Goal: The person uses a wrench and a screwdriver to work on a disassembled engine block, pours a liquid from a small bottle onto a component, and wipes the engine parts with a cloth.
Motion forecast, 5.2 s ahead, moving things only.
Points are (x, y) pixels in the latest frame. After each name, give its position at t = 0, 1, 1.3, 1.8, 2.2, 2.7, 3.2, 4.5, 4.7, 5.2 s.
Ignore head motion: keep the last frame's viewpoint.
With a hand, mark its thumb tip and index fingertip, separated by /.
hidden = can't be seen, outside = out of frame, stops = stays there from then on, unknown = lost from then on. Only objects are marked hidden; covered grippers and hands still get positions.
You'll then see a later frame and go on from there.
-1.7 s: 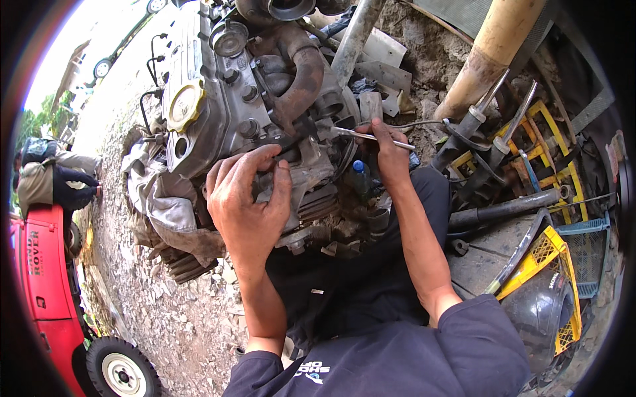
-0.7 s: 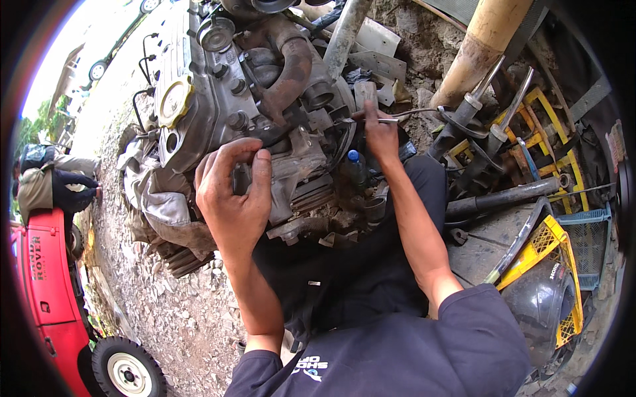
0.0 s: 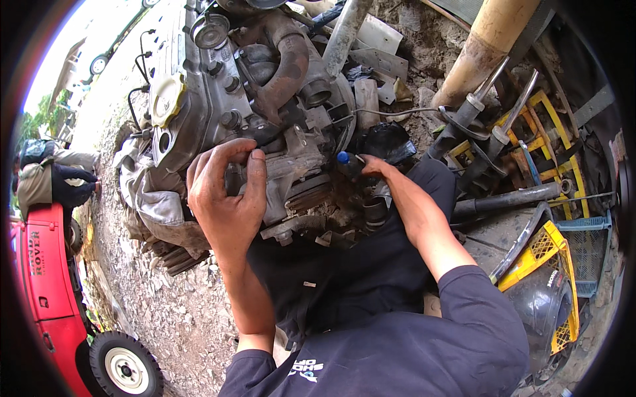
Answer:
thin silver screwdriver: hidden hidden hidden hidden hidden hidden hidden (371, 99) (354, 98) (321, 87)
clear plastic bottle with blue cap: (353, 168) (384, 106) (369, 105) (347, 104) (352, 100) (345, 99) (357, 127) (366, 165) stops
left hand: (255, 155)/(248, 146) (268, 156)/(261, 142) (268, 159)/(262, 141) (268, 161)/(262, 144) (269, 161)/(263, 143) (265, 162)/(261, 143) (263, 158)/(258, 143) (299, 157)/(287, 145) (326, 168)/(320, 139) (330, 171)/(318, 150)
right hand: (355, 180)/(352, 163) (378, 125)/(393, 94) (401, 129)/(395, 84) (403, 113)/(374, 66) (407, 101)/(377, 66) (399, 95)/(368, 64) (358, 145)/(362, 112) (367, 92)/(360, 94) (329, 97)/(328, 93) (304, 91)/(304, 87)

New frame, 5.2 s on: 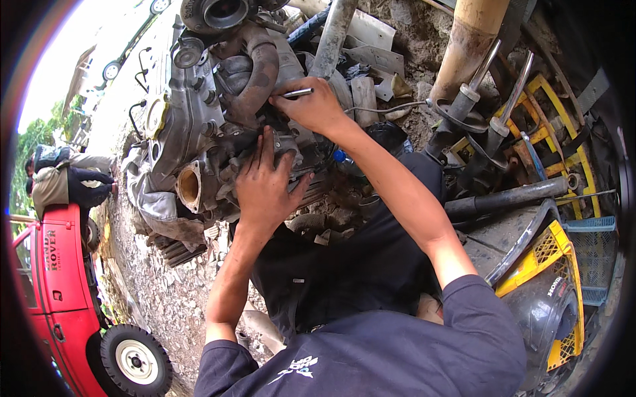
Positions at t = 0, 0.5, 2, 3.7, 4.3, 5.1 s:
thin silver screwdriver: (291, 94) (297, 85) (306, 89) (308, 99) (306, 94) (307, 103)
left hand: (304, 173)/(291, 154) (300, 168)/(291, 158) (249, 208)/(255, 193) (286, 209)/(277, 209) (307, 213)/(299, 195) (303, 218)/(297, 196)
right hand: (274, 101)/(277, 97) (282, 96)/(281, 92) (284, 96)/(287, 96) (287, 104)/(284, 104) (282, 103)/(283, 99) (293, 109)/(289, 110)

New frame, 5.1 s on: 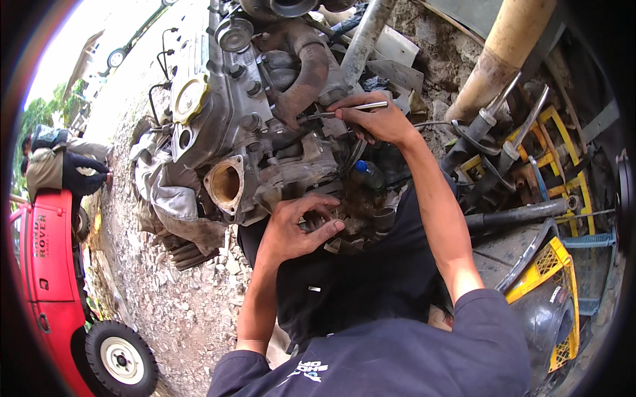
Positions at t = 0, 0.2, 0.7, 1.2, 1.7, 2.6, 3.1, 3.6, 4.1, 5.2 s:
thin silver screwdriver: (350, 109) (351, 107) (349, 105) (349, 102) (351, 101) (353, 92) (357, 97) (352, 112) (357, 121) (351, 132)
left hand: (339, 225)/(334, 202) (342, 225)/(337, 203) (346, 204)/(337, 184) (260, 35)/(229, 5) (265, 40)/(236, 8) (296, 76)/(293, 67) (300, 78)/(296, 69) (295, 79)/(293, 67) stops
right hand: (336, 114)/(329, 113) (330, 111)/(325, 110) (328, 107)/(324, 104) (325, 97)/(321, 101) (328, 94)/(324, 98) (328, 90)/(323, 95) (329, 100)/(327, 103) (329, 117)/(324, 112) (332, 121)/(331, 121) (334, 121)/(334, 119)

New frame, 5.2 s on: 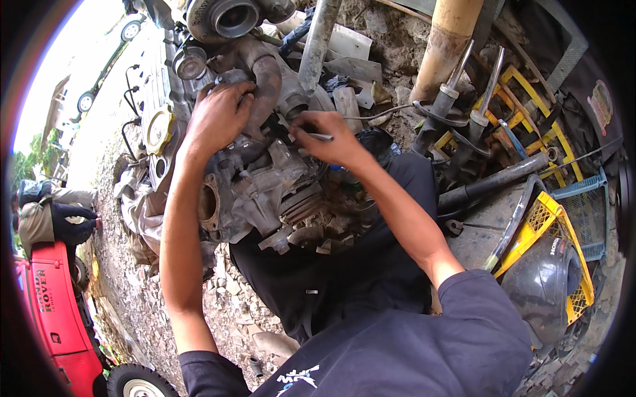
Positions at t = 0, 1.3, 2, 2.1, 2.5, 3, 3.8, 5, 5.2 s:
thin silver screwdriver: (313, 135) (312, 124) (315, 119) (312, 106) (306, 125) (309, 115) (326, 121) (324, 135) (323, 120)
left hand: (249, 97)/(249, 87) (247, 99)/(247, 86) (247, 100)/(249, 85) (246, 99)/(248, 85) (248, 96)/(251, 84) (249, 93)/(252, 83) (244, 98)/(248, 86) (233, 79)/(239, 67) (211, 64)/(220, 55)
right hand: (295, 128)/(296, 125) (295, 126)/(289, 122) (292, 121)/(289, 122) (289, 114)/(289, 117) (282, 121)/(280, 117) (288, 114)/(283, 110) (306, 123)/(306, 124) (297, 126)/(300, 141) (307, 115)/(302, 122)

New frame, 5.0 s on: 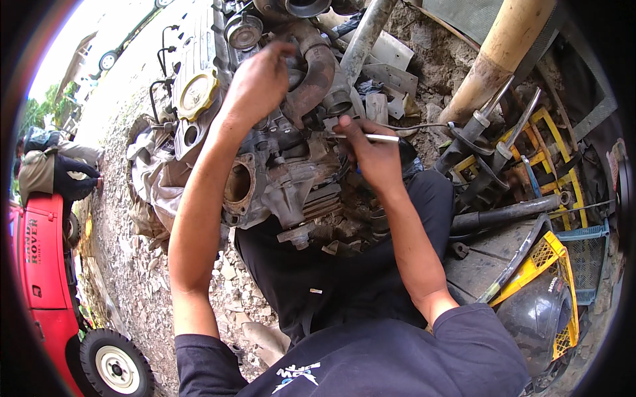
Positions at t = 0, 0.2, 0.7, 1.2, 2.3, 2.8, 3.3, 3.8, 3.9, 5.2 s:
thin silver screwdriver: (366, 137) (368, 122) (361, 144) (360, 137) (356, 125) (354, 115) (349, 115) (345, 116) (350, 121) (347, 110)
left hand: (285, 60)/(291, 49) (265, 39)/(274, 32) (271, 42)/(275, 38) (273, 45)/(274, 39) (225, 23)/(238, 27) (233, 23)/(249, 26) (236, 26)/(251, 27) (242, 25)/(256, 26) (243, 24)/(255, 26) (265, 25)/(275, 33)
right hand: (341, 122)/(339, 138) (355, 114)/(346, 119) (337, 129)/(331, 127) (345, 110)/(327, 120) (333, 116)/(327, 112) (332, 115)/(330, 111) (324, 113)/(323, 112) (326, 109)/(325, 112) (327, 113)/(327, 115) (323, 99)/(322, 100)

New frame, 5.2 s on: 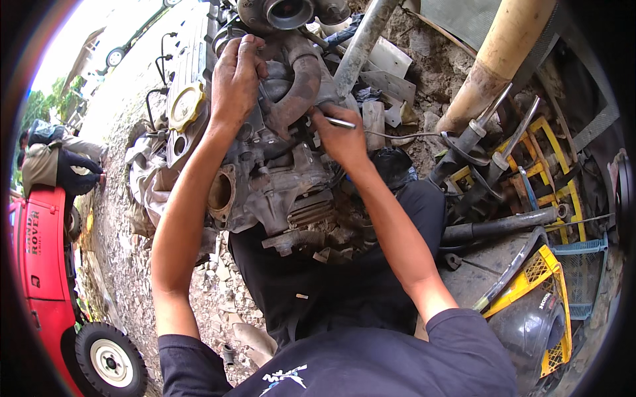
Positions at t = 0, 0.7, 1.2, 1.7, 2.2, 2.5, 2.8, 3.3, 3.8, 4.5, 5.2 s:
thin silver screwdriver: (334, 121) (342, 122) (361, 128) (331, 151) (333, 153) (372, 143) (362, 141) (360, 144) (357, 144) (351, 144) (357, 144)
left hand: (251, 38)/(263, 45) (251, 44)/(261, 50) (255, 44)/(265, 50) (258, 45)/(266, 52) (257, 46)/(263, 53) (260, 46)/(265, 53) (261, 46)/(267, 54) (278, 58)/(276, 72) (287, 65)/(280, 81) (286, 67)/(278, 85) (289, 70)/(281, 83)
right hand: (310, 110)/(310, 111) (317, 123)/(315, 130) (339, 120)/(332, 121) (316, 142)/(317, 129) (312, 153)/(305, 144) (349, 144)/(345, 137) (345, 137)/(337, 135) (346, 139)/(339, 140) (341, 138)/(335, 135) (334, 136)/(328, 136) (340, 139)/(336, 139)

